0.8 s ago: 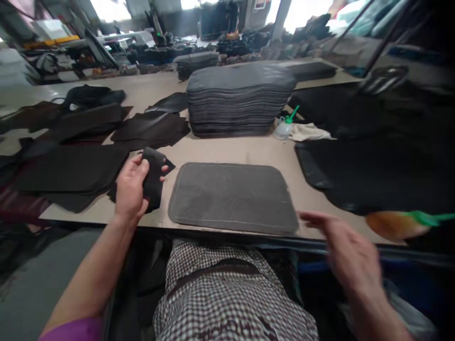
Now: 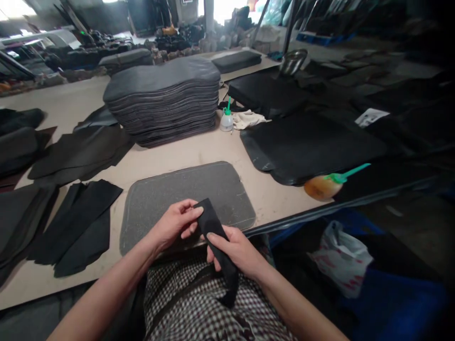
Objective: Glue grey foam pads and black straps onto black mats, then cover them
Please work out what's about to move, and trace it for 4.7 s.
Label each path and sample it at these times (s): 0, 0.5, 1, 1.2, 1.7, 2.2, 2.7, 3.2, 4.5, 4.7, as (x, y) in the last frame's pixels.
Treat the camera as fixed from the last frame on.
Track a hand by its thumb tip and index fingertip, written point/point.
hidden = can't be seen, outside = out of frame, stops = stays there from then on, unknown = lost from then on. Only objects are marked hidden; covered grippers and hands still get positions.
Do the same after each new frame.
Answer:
black strap: (219, 244) (215, 200) (215, 198) (215, 200) (213, 200) (212, 203) (204, 201) stops
left hand: (202, 208)/(201, 213) (202, 169)/(197, 172) (204, 169)/(198, 171) (204, 169)/(198, 168) (205, 173)/(203, 175) (203, 178)/(202, 175) (84, 210)/(84, 206) (177, 202)/(182, 193) (170, 189)/(169, 177) (108, 204)/(106, 199)
right hand: (208, 233)/(206, 239) (225, 218)/(225, 209) (225, 217)/(223, 211) (225, 217)/(223, 212) (225, 225)/(227, 222) (221, 228)/(224, 229) (228, 218)/(229, 215) (245, 202)/(231, 194) (234, 196)/(226, 191) (234, 193)/(228, 187)

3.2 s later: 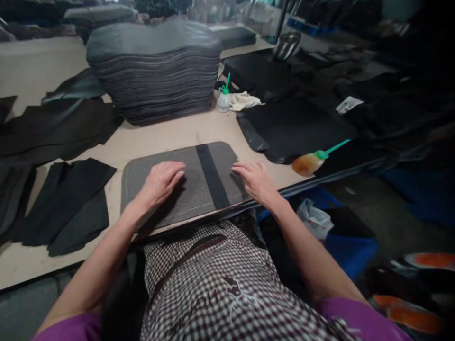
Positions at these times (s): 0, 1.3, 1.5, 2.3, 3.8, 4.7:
black strap: hidden hidden (66, 192) (21, 204) (158, 227) (158, 191)
left hand: (183, 177)/(186, 170) (174, 166)/(171, 155) (106, 182)/(102, 177) outside (138, 233)/(149, 238) (153, 157)/(150, 159)
right hand: (245, 177)/(232, 171) (234, 173)/(226, 169) (236, 169)/(230, 164) (178, 197)/(173, 195) (138, 210)/(146, 214) (158, 204)/(160, 204)

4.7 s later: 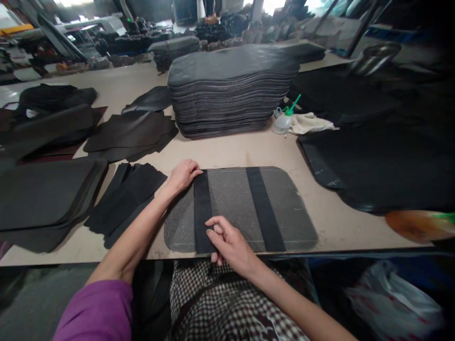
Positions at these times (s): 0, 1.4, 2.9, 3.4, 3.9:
left hand: (202, 172)/(197, 173) (202, 183)/(198, 180) unknown
right hand: (208, 231)/(206, 228) (201, 241)/(200, 238) unknown

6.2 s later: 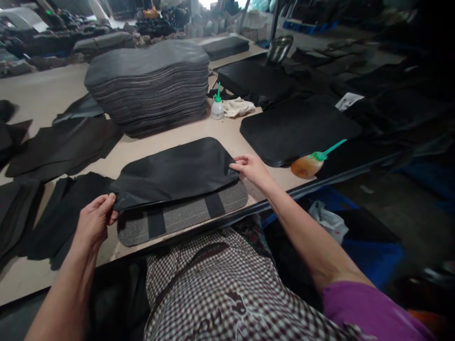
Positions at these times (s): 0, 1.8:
black printed lining sheet: (174, 173) (258, 76)
left hand: (118, 196)/(115, 205) (179, 77)/(184, 95)
right hand: (229, 166)/(233, 162) outside

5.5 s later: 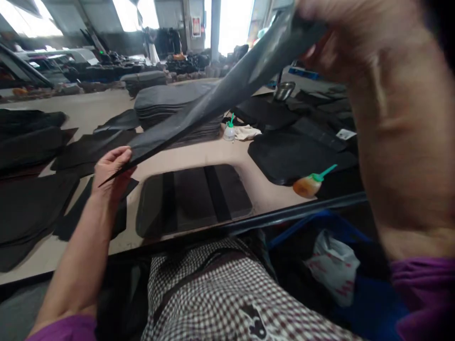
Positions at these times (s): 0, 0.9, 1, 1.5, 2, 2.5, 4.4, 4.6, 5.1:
black printed lining sheet: (217, 99) (196, 190) (194, 192) (192, 198) (192, 198) (192, 199) (198, 200) (196, 198) (194, 197)
left hand: (135, 156)/(130, 152) (156, 202)/(147, 185) (153, 199)/(143, 185) (149, 202)/(139, 188) (148, 201)/(140, 188) (148, 201)/(140, 188) (146, 208)/(141, 195) (145, 207)/(142, 194) (146, 211)/(158, 200)
right hand: (283, 47)/(294, 35) (240, 182)/(244, 178) (241, 185)/(245, 182) (244, 198)/(245, 194) stops

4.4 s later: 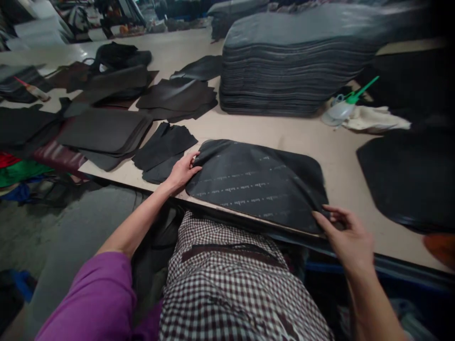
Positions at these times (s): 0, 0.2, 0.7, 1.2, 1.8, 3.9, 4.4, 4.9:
dark grey foam pad: (103, 130) (103, 130) (103, 130) (103, 130) hidden hidden hidden (283, 186)
left hand: (199, 169)/(199, 155) (200, 168)/(200, 155) (200, 172)/(212, 167) (223, 167)/(226, 155) (226, 165)/(224, 147) unknown

